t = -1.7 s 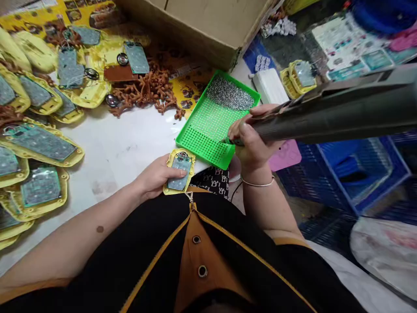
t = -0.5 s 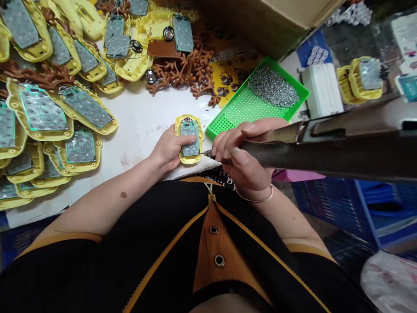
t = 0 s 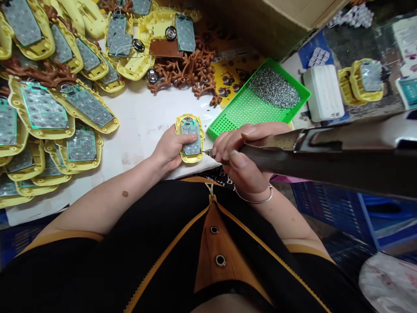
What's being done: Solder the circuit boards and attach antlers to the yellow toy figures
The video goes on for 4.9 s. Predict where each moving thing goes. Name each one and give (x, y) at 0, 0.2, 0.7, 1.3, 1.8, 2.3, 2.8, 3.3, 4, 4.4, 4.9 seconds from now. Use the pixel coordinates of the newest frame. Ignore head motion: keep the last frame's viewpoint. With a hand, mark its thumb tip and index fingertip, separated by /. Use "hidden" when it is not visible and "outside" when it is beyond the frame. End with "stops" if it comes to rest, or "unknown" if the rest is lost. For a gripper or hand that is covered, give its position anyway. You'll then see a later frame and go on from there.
electric screwdriver: (313, 154) (310, 154) (310, 153) (350, 142) (361, 146) (327, 151) (305, 151) (298, 147) (325, 142) (347, 153) (344, 144)
yellow toy shell with fitted circuit board: (190, 138) (190, 138) (190, 139) (208, 163) (208, 164) (187, 139) (185, 138) (186, 138) (188, 146) (190, 156) (195, 159)
left hand: (201, 139)/(195, 126) (201, 139)/(194, 126) (201, 139)/(194, 126) (198, 177)/(221, 162) (200, 177)/(227, 164) (199, 139)/(191, 127) (198, 139)/(191, 127) (197, 139)/(191, 127) (199, 148)/(194, 135) (203, 146)/(200, 145) (208, 154)/(205, 149)
right hand: (229, 157)/(250, 137) (227, 162)/(252, 140) (223, 156)/(235, 140) (284, 140)/(312, 125) (307, 147)/(334, 127) (242, 151)/(258, 133) (217, 153)/(231, 133) (215, 150)/(225, 135) (252, 141)/(283, 120) (280, 150)/(298, 131) (242, 142)/(263, 121)

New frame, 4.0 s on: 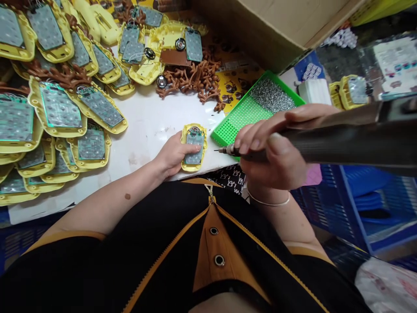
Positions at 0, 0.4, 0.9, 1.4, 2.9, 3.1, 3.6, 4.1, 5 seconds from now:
electric screwdriver: hidden (348, 153) hidden hidden (412, 188) (369, 99) stops
yellow toy shell with fitted circuit board: (194, 147) (196, 157) (200, 160) (201, 160) (163, 135) (166, 138) (158, 136) (154, 140) (165, 149)
brown antler piece: hidden hidden hidden hidden hidden hidden (221, 88) (188, 125) (190, 111)
left hand: (205, 149)/(200, 137) (210, 148)/(206, 147) (213, 156)/(209, 151) (213, 156)/(210, 151) (177, 127)/(171, 122) (178, 132)/(170, 125) (166, 126)/(166, 122) (162, 131)/(163, 122) (178, 142)/(174, 137)
right hand: (263, 140)/(290, 122) (284, 150)/(300, 134) (252, 141)/(272, 123) (229, 133)/(240, 112) (306, 124)/(288, 113) (214, 107)/(225, 110) (221, 92)/(223, 90) (185, 130)/(192, 128) (194, 112)/(194, 110)

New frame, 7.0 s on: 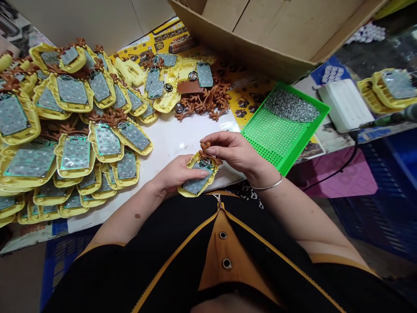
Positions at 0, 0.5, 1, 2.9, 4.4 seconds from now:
circuit board with grey keypad: (205, 75) (205, 75) (205, 75) (196, 73) (180, 120)
left hand: (214, 177)/(209, 168) (213, 176)/(206, 169) (210, 169)/(205, 161) unknown
right hand: (204, 153)/(201, 144) (202, 152)/(202, 148) (209, 152)/(209, 148) (194, 80)/(204, 69) (168, 163)/(168, 151)

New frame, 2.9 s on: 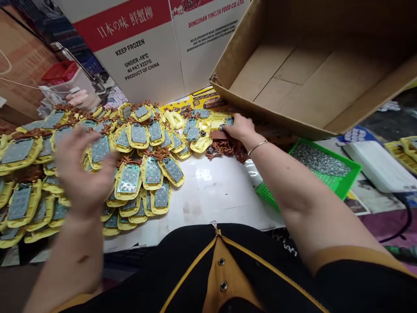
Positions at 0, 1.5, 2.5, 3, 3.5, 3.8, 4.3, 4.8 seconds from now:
yellow toy shell: hidden (198, 179) (207, 183) (214, 197) (220, 200) (217, 195) stops
circuit board with grey keypad: (229, 122) (220, 161) (232, 182) (243, 226) (244, 230) (241, 225) (247, 221) (240, 221)
small round black speaker: hidden hidden (260, 169) (229, 178) (220, 182) (227, 176) (225, 178) (220, 178)
right hand: (226, 126)/(234, 118) (204, 196)/(201, 183) (252, 178)/(260, 164) (231, 184)/(229, 174) (228, 186)/(219, 182) (230, 182)/(227, 177) (231, 182)/(228, 177) (224, 182)/(219, 176)

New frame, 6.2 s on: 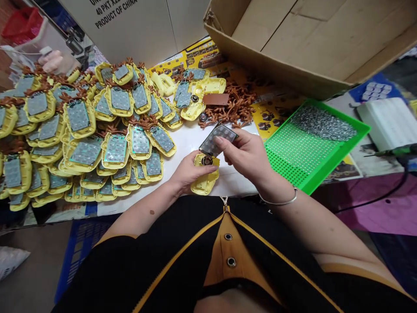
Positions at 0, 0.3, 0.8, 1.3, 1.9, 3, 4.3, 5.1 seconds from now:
yellow toy shell: (205, 174) (204, 172) (208, 176) (209, 176) (208, 174) (209, 174) (203, 162) (198, 158)
circuit board with grey keypad: (218, 140) (224, 140) (221, 147) (221, 150) (223, 151) (223, 149) (213, 151) (204, 158)
small round black speaker: (207, 161) (204, 158) (206, 159) (208, 161) (208, 159) hidden (197, 148) (193, 146)
left hand: (222, 166)/(209, 157) (215, 161)/(207, 154) (216, 168)/(211, 158) (216, 174)/(212, 156) (215, 168)/(212, 158) (214, 168)/(211, 156) (204, 154)/(200, 143) (201, 153)/(197, 143)
right hand: (212, 138)/(220, 149) (218, 143)/(221, 121) (213, 150)/(214, 127) (214, 160)/(223, 146) (218, 150)/(226, 153) (224, 154)/(225, 141) (212, 147)/(211, 141) (201, 159)/(206, 149)

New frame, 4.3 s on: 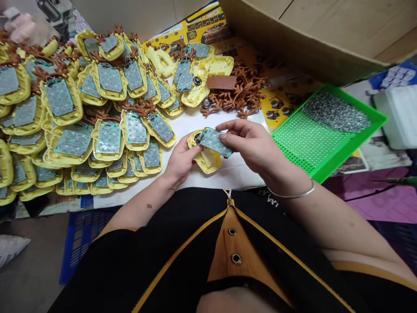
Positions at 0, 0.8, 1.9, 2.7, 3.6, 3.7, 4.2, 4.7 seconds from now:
yellow toy shell: (205, 154) (199, 149) (202, 149) (208, 165) (208, 161) (206, 161) (206, 160) (207, 157)
circuit board with grey keypad: (217, 142) (206, 149) (207, 151) (211, 168) (211, 165) (209, 163) (207, 162) (208, 159)
small round black speaker: (199, 138) (194, 136) (198, 136) hidden (207, 146) (205, 145) (206, 145) (208, 142)
left hand: (207, 145)/(201, 133) (203, 143)/(198, 133) (201, 148)/(203, 136) (215, 160)/(215, 153) (211, 151)/(213, 149) (211, 150)/(213, 148) (214, 156)/(214, 148) (215, 156)/(213, 143)
right hand: (216, 138)/(214, 130) (205, 151)/(209, 139) (206, 150)/(209, 141) (208, 147)/(201, 147) (211, 179)/(204, 151) (209, 176)/(204, 151) (203, 172)/(206, 152) (203, 170)/(205, 150)

